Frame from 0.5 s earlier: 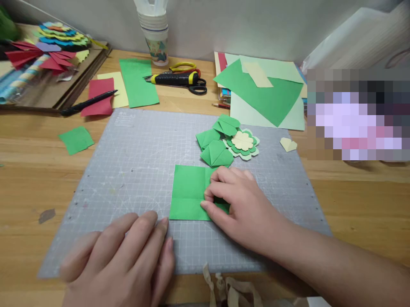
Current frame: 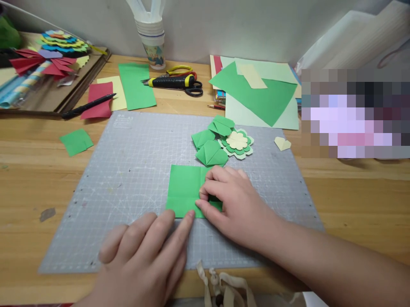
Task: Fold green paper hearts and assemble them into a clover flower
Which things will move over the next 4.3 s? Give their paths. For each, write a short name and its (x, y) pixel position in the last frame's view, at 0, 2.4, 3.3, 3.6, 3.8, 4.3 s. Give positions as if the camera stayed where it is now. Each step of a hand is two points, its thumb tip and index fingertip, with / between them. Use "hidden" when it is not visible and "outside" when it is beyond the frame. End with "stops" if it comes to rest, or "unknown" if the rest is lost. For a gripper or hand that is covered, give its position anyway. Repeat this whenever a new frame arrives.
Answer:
green origami paper: (195, 192) (203, 241) (193, 202) (191, 198) (195, 196) (196, 191)
left hand: (196, 244)/(204, 221) (191, 243)/(204, 256) (213, 215)/(205, 215) (174, 186)/(174, 171) (197, 222)/(204, 225) (187, 231)/(203, 222)
right hand: (214, 197)/(220, 202) (275, 306)/(261, 243) (239, 249)/(217, 237) (229, 224)/(216, 218) (228, 222)/(216, 218) (224, 197)/(232, 205)

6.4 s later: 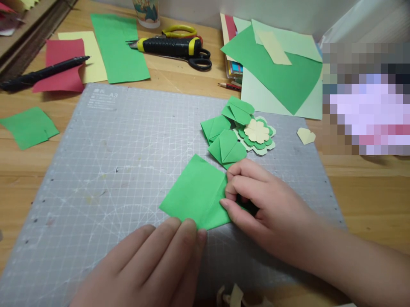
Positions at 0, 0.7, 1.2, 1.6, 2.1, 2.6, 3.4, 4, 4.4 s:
green origami paper: (205, 198) (206, 197) (205, 197) (209, 197) (209, 196) (208, 195) (203, 190) (207, 196) (207, 209)
left hand: (195, 259)/(216, 241) (191, 261)/(216, 242) (211, 262)/(218, 248) (212, 263)/(223, 244) (213, 264)/(222, 244) (228, 263)/(237, 231) (216, 227)/(220, 224) (215, 223)/(234, 211) (216, 249)/(227, 250)
right hand: (241, 197)/(247, 207) (242, 197)/(248, 207) (240, 195)/(246, 206) (243, 262)/(230, 232) (256, 254)/(239, 231) (284, 238)/(269, 234) (241, 229)/(230, 202) (253, 205)/(242, 201) (254, 246)/(247, 229)

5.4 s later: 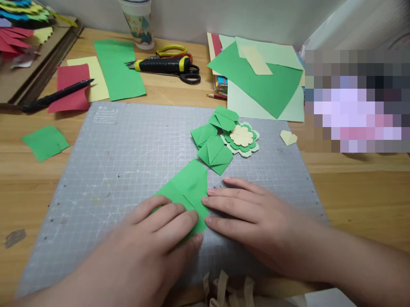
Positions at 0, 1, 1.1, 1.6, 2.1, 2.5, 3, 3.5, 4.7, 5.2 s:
green origami paper: (186, 197) (189, 197) (190, 196) (192, 195) (192, 195) (193, 194) (194, 194) (194, 193) (190, 196) (190, 195)
left hand: (205, 246)/(216, 243) (201, 210)/(194, 219) (200, 205)/(191, 213) (199, 200)/(191, 209) (199, 200)/(192, 209) (197, 201)/(190, 211) (199, 202)/(190, 210) (199, 201)/(191, 210) (200, 200)/(183, 205) (198, 198)/(184, 203)
right hand: (246, 224)/(220, 222) (250, 225)/(224, 224) (251, 225)/(224, 225) (250, 230)/(226, 226) (243, 250)/(213, 224) (242, 252)/(212, 226) (239, 257)/(211, 230) (242, 248)/(213, 227) stops

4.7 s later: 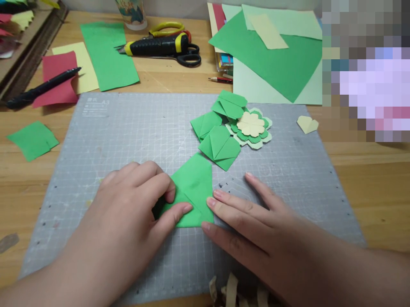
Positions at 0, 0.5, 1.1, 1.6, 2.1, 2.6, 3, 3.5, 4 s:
left hand: (201, 200)/(182, 206) (199, 198)/(183, 204) (200, 199)/(183, 206) (200, 200)/(183, 205) (200, 194)/(213, 201) (201, 195)/(211, 199) (200, 195)/(210, 197) (204, 198)/(212, 197) (212, 220)/(194, 191)
right hand: (250, 253)/(215, 227) (251, 254)/(218, 227) (248, 257)/(214, 229) (249, 257)/(215, 229) (250, 247)/(230, 236) (223, 253)/(197, 226) (182, 263)/(179, 233) (244, 256)/(226, 228) (238, 192)/(231, 174)

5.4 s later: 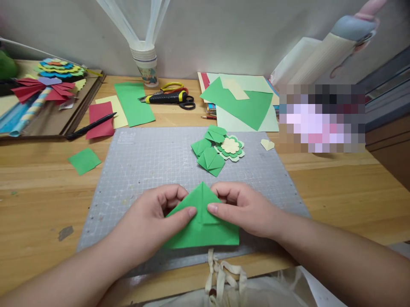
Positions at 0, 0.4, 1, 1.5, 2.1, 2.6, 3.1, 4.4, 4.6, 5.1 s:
green origami paper: (202, 222) (199, 202) (203, 207) (201, 200) stops
left hand: (212, 208)/(203, 215) (196, 200)/(201, 209) (209, 217)/(208, 224) (211, 205)/(200, 212) (208, 201)/(196, 211) (208, 199)/(194, 211) (210, 201)/(218, 197) (200, 196)/(217, 197) (198, 195)/(217, 196) (195, 193)/(216, 195)
right hand: (218, 211)/(226, 212) (227, 197)/(224, 206) (228, 211)/(227, 218) (226, 199)/(231, 211) (225, 195)/(231, 205) (224, 196)/(232, 206) (224, 195)/(232, 205) (218, 228)/(209, 209) (213, 233)/(202, 212) (213, 233)/(205, 206)

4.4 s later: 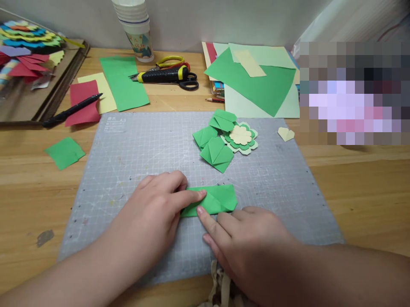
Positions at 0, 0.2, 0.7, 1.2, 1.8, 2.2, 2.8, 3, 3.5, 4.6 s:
green origami paper: (206, 200) (206, 201) (203, 201) (202, 200) (200, 202) (206, 223) (204, 218) (204, 227) (199, 218) (207, 220)
left hand: (200, 197)/(220, 197) (197, 195)/(219, 196) (194, 194)/(219, 195) (197, 193)/(219, 196) (214, 217)/(217, 200) (225, 219)/(212, 208) (216, 200)/(212, 194) (216, 197)/(208, 203) (212, 198)/(201, 205) (217, 207)/(208, 217)
right hand: (221, 235)/(211, 210) (215, 242)/(202, 214) (215, 242)/(206, 207) (253, 237)/(236, 211) (231, 211)/(235, 210) (226, 207)/(233, 214) (223, 199)/(229, 208) (220, 210)/(223, 215) (220, 207)/(222, 212) (225, 203)/(229, 216)

